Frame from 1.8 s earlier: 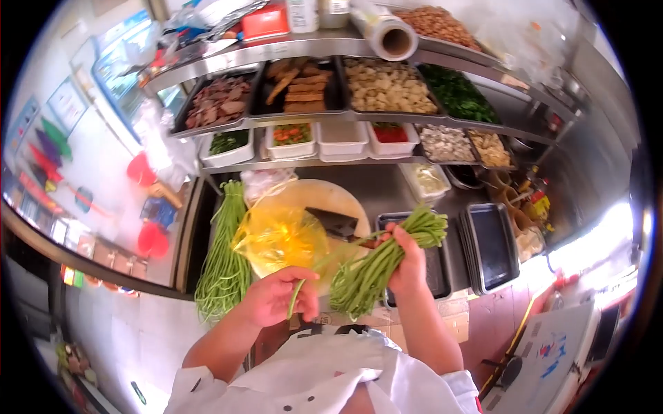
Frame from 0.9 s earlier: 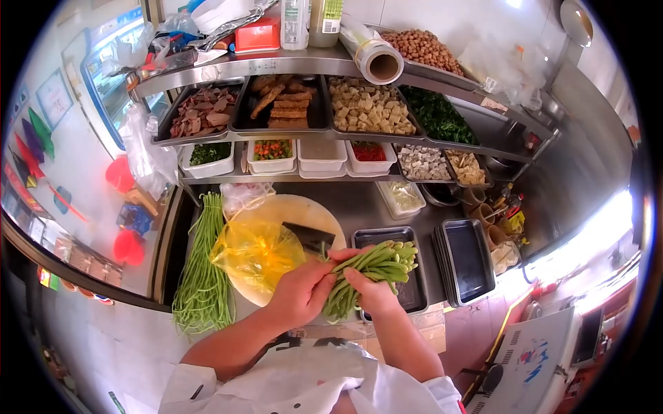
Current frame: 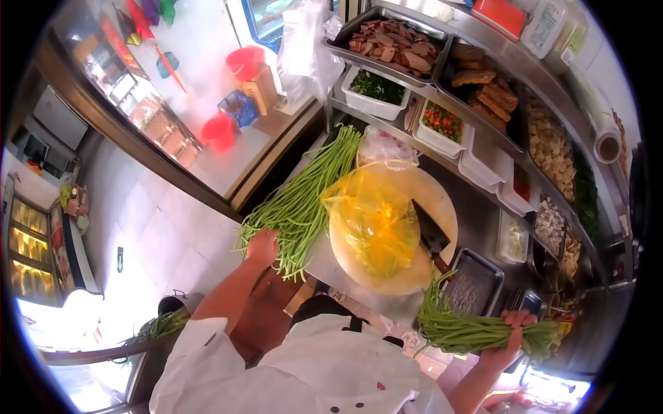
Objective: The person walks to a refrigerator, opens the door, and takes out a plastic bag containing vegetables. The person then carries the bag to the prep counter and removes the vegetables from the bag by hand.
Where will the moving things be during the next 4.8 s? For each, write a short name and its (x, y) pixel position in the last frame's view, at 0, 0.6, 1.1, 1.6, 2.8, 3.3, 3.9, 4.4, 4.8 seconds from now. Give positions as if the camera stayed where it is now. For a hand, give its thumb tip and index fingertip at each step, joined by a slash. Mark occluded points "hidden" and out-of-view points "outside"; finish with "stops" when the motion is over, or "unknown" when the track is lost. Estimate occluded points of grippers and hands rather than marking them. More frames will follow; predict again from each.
bunch of long green beans: (482, 331) (488, 329) (509, 326) (507, 329) (497, 356) (521, 376) (523, 385) (467, 341) (457, 364)
left hand: (274, 240)/(276, 236) (364, 249)/(368, 245) (489, 312)/(484, 315) (493, 314)/(483, 324) (464, 294)/(462, 293) (375, 256)/(372, 253) (353, 253)/(353, 250) (345, 203)/(348, 192) (359, 208)/(358, 198)
right hand: (516, 331)/(525, 321) (480, 322)/(496, 316) (500, 316)/(510, 305) (493, 333)/(509, 317) (508, 341)/(515, 340) (531, 363)/(541, 354) unknown

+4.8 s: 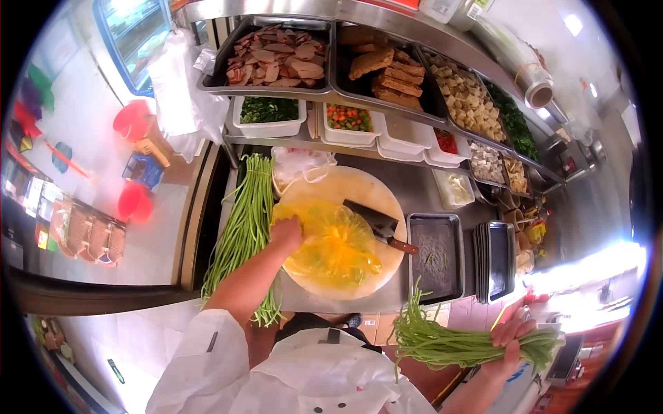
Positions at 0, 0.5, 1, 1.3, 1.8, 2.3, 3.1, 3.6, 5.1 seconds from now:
bunch of long green beans: (466, 344) (469, 342) (463, 304) (423, 290) (392, 293) (410, 294) (487, 334) (499, 357) (446, 308)
yellow plastic bag: (329, 243) (325, 243) (352, 253) (385, 294) (312, 271) (350, 265) (443, 271) (500, 304) (368, 241)
few long green bean strands: hidden hidden (358, 247) (405, 270) (409, 206) hidden (377, 142) (293, 236) hidden
left hand: (300, 234)/(294, 224) (300, 220)/(293, 215) (353, 254)/(351, 239) (398, 277)/(401, 258) unknown
right hand: (513, 344)/(520, 333) (508, 342)/(515, 331) (451, 297)/(458, 273) (409, 274)/(407, 257) (375, 276)/(378, 261) (404, 272)/(408, 264) (505, 309)/(507, 301) (546, 341)/(543, 336) (458, 277)/(452, 275)

